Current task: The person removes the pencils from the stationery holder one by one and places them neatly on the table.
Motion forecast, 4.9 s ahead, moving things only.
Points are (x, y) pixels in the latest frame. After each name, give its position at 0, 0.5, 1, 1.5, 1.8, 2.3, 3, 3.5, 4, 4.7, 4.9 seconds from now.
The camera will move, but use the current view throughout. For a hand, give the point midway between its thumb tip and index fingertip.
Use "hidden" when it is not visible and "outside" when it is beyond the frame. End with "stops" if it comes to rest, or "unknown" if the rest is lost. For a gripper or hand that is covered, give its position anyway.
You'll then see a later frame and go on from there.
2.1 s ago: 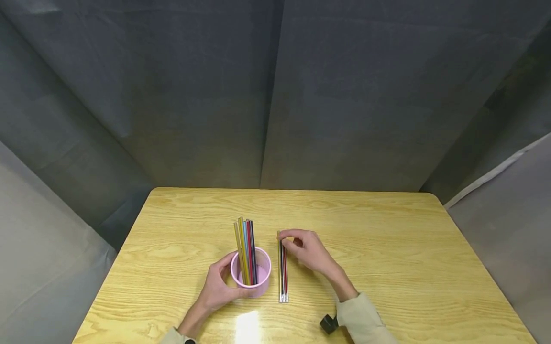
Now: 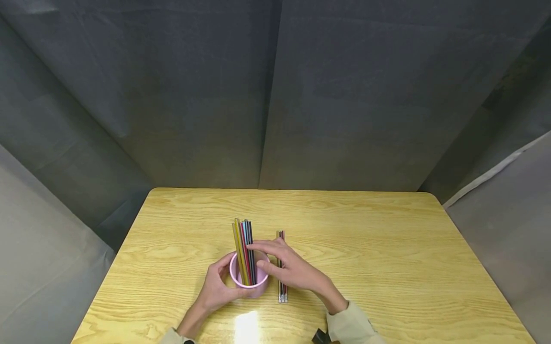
dark blue striped pencil: (253, 253) (258, 252) (262, 252) (264, 250) (266, 248) (273, 242) (280, 237) (285, 234) (289, 234) (292, 243) (294, 245)
right hand: (266, 253) (269, 248) (273, 246) (275, 244) (277, 243) (286, 235) (295, 229) (301, 225) (305, 223) (304, 230) (304, 232)

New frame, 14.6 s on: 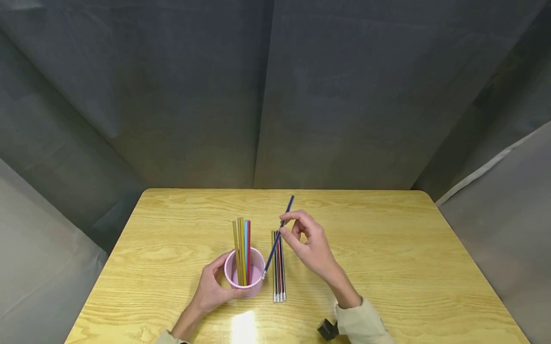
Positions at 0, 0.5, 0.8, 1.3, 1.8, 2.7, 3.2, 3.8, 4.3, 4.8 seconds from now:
dark blue striped pencil: (278, 237) (282, 242) (286, 247) (289, 253) (289, 260) stops
right hand: (293, 224) (295, 227) (296, 230) (298, 235) (298, 242) (297, 245) (293, 240) (280, 242) (270, 247) (263, 250)

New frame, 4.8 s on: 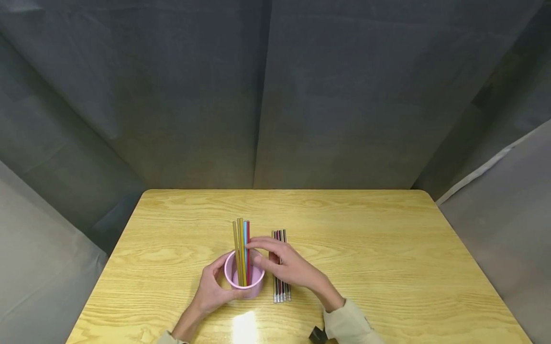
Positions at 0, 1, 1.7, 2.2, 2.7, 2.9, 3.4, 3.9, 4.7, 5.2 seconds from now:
red striped pencil: (248, 253) (251, 252) (255, 251) (259, 247) (261, 244) (263, 242) (267, 237) (272, 234) (280, 235) (284, 239)
right hand: (263, 251) (264, 250) (268, 249) (270, 244) (275, 239) (277, 237) (282, 232) (286, 228) (292, 225) (295, 227)

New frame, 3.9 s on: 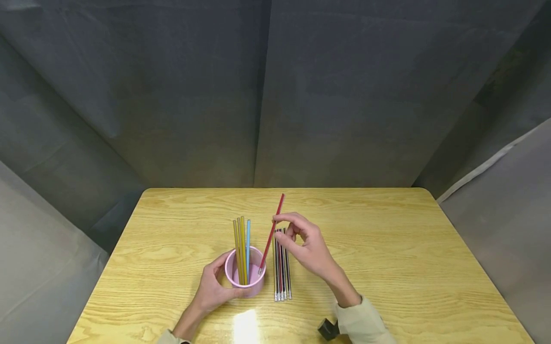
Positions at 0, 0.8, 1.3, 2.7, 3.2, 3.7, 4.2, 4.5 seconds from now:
red striped pencil: (272, 233) (281, 234) (284, 237) hidden hidden (291, 262) stops

